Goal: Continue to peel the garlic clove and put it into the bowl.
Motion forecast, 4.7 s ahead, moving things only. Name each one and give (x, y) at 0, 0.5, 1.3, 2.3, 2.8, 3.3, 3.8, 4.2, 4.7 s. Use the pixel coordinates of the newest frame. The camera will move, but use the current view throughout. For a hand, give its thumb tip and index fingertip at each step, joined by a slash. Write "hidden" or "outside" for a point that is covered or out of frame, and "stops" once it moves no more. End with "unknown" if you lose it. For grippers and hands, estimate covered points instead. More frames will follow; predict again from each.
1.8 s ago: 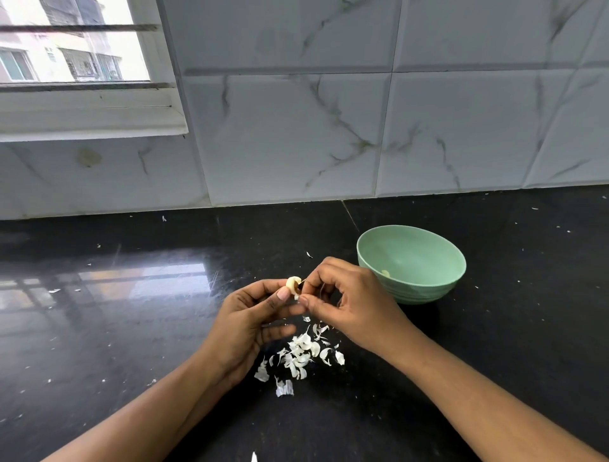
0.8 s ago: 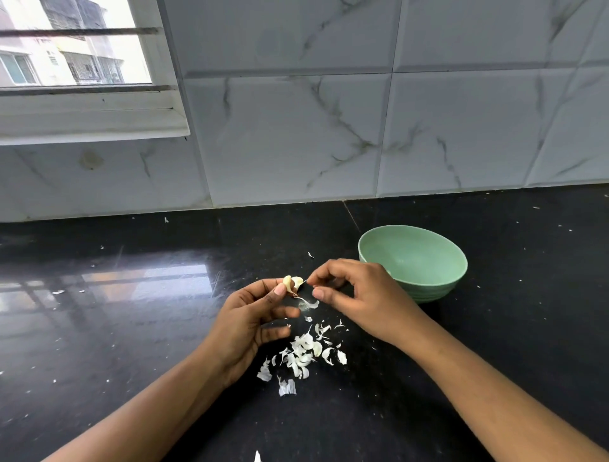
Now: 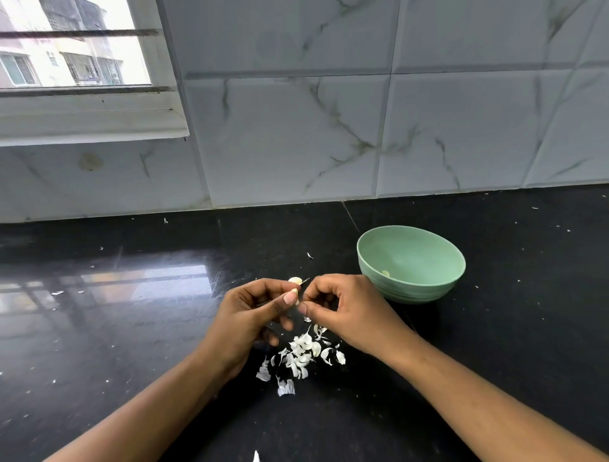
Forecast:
small garlic clove: (295, 296) (293, 292) (293, 293) (296, 297) (297, 296) (296, 294) (298, 290) (302, 288) (306, 321)
left hand: (297, 299)/(302, 291) (291, 297)/(300, 285) (293, 297)/(301, 287) (292, 300)/(294, 289) (294, 298)/(295, 292) (289, 292)/(293, 298) (295, 297)/(293, 306) (309, 312)/(304, 283) (317, 324)/(296, 337)
right hand: (296, 306)/(305, 311) (306, 293)/(307, 300) (309, 297)/(314, 288) (296, 305)/(287, 279) (294, 306)/(293, 283) (302, 291)/(298, 282) (301, 296)/(293, 292) (305, 300)/(301, 292) (303, 324)/(312, 327)

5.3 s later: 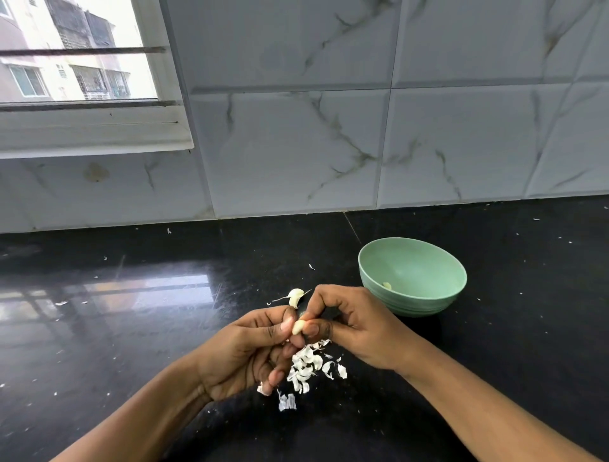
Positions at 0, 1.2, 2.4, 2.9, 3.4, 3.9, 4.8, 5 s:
small garlic clove: (299, 327) (312, 296) (304, 308) (301, 316) (301, 313) (301, 311) (306, 335) (307, 336)
left hand: (299, 334)/(296, 340) (301, 321)/(297, 314) (304, 312)/(303, 269) (301, 312)/(294, 347) (293, 307)/(275, 329) (303, 313)/(307, 311) (305, 343)/(298, 333) (309, 341)/(296, 335)
right hand: (299, 324)/(305, 322) (311, 306)/(313, 300) (303, 315)/(306, 310) (297, 313)/(304, 319) (293, 311)/(298, 339) (302, 304)/(315, 327) (303, 330)/(329, 338) (304, 332)/(331, 339)

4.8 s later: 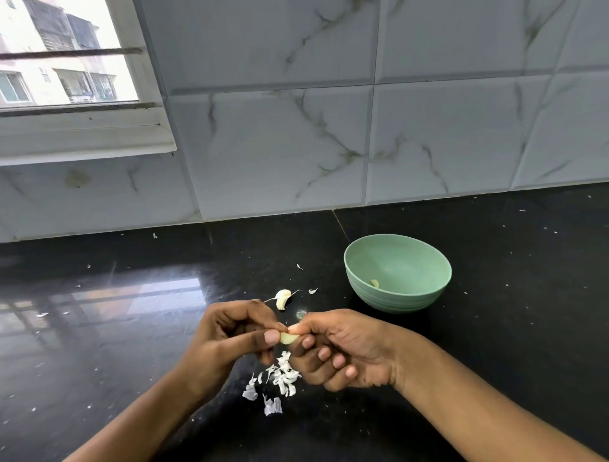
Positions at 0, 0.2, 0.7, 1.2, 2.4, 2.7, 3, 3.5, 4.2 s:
small garlic clove: (288, 338) (290, 339) (294, 319) (298, 320) (295, 304) (338, 260) (393, 241) (391, 276) hidden
left hand: (285, 346)/(280, 336) (289, 344)/(278, 338) (272, 304)/(274, 334) (292, 333)/(296, 330) (282, 307)/(273, 317) (297, 279)/(301, 273) (367, 266)/(359, 257) (355, 281)/(371, 243) (286, 255)/(285, 240)
right hand: (286, 332)/(311, 340) (288, 334)/(313, 341) (292, 316)/(319, 326) (296, 314)/(327, 324) (296, 303)/(295, 289) (337, 262)/(339, 245) (392, 241)/(393, 236) (410, 270)/(390, 263) (323, 274)/(309, 270)

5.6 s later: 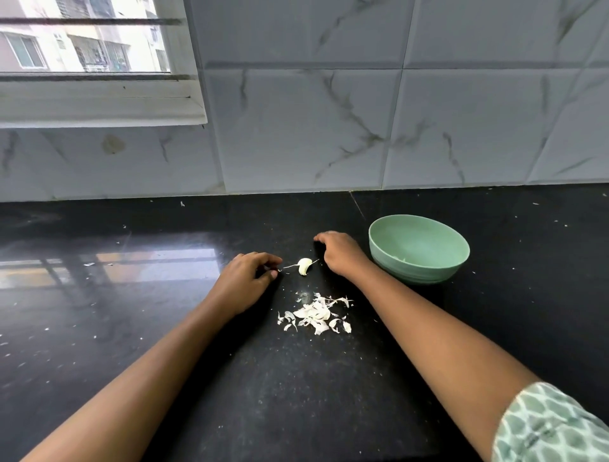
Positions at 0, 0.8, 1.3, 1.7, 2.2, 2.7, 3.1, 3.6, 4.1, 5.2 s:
curved garlic clove: (304, 266) (312, 267) (333, 275) (329, 270) (332, 263) (329, 280) (323, 271) (313, 257) (317, 262) (312, 259)
left hand: (274, 270)/(280, 257) (280, 270)/(285, 256) (285, 266)/(289, 255) (291, 266)/(296, 256) (291, 276)/(293, 262) (293, 279)/(296, 266) (295, 281)/(299, 267) (314, 270)/(313, 246) (321, 270)/(317, 247) (314, 266)/(313, 255)
right hand: (333, 247)/(317, 238) (308, 271)/(303, 267) (335, 281)/(327, 273) (325, 271)/(322, 268) (329, 269)/(331, 265) (331, 275)/(329, 274) (324, 276)/(319, 278) (316, 260)/(310, 253) (321, 262)/(315, 257) (316, 253)/(316, 261)

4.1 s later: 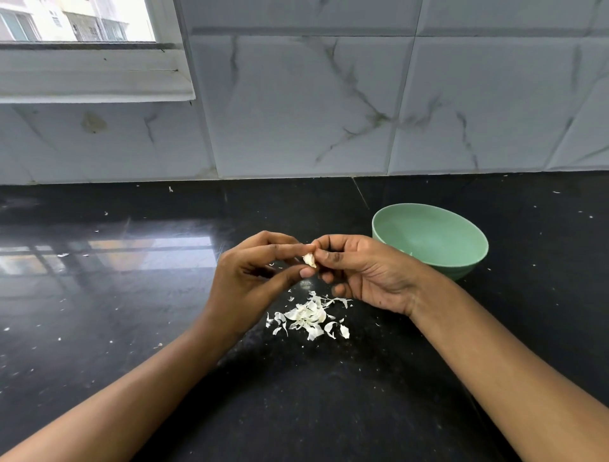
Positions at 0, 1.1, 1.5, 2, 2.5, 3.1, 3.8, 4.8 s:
curved garlic clove: (310, 259) (305, 255) (306, 254) (303, 253) (271, 229) (302, 260) (308, 264) (307, 258)
left hand: (315, 269)/(311, 242) (307, 264)/(306, 251) (311, 270)/(309, 245) (309, 263)/(309, 242) (275, 238)/(276, 223) (302, 262)/(307, 256) (306, 268)/(306, 264) (307, 265)/(301, 251)
right hand: (315, 260)/(308, 253) (311, 248)/(310, 257) (304, 252)/(311, 261) (304, 251)/(307, 261) (315, 244)/(317, 253) (316, 282)/(327, 282) (317, 256)/(314, 255) (310, 247)/(314, 251)

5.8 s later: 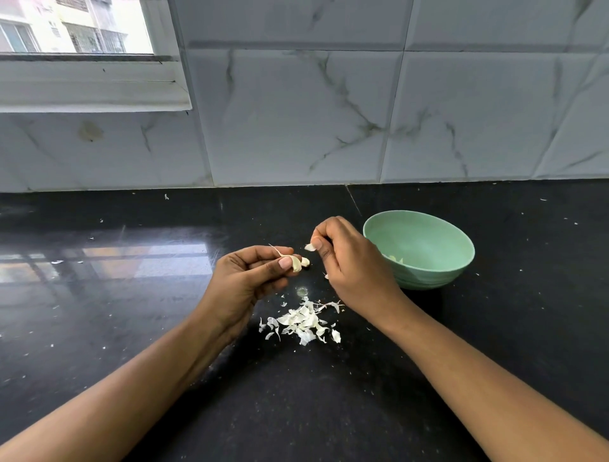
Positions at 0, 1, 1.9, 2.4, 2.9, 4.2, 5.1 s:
curved garlic clove: (295, 264) (293, 265) (294, 265) (291, 264) (276, 252) (294, 261) (295, 263)
left hand: (289, 264)/(292, 256) (288, 263)/(286, 262) (290, 263)/(279, 267) (288, 259)/(275, 266) (274, 248)/(260, 260) (291, 267)/(286, 257) (302, 275)/(296, 260)
right hand: (313, 234)/(314, 241) (301, 276)/(306, 266) (301, 264)/(304, 264) (302, 265)/(304, 264) (278, 289)/(284, 288) (297, 267)/(302, 271) (300, 257)/(299, 264)

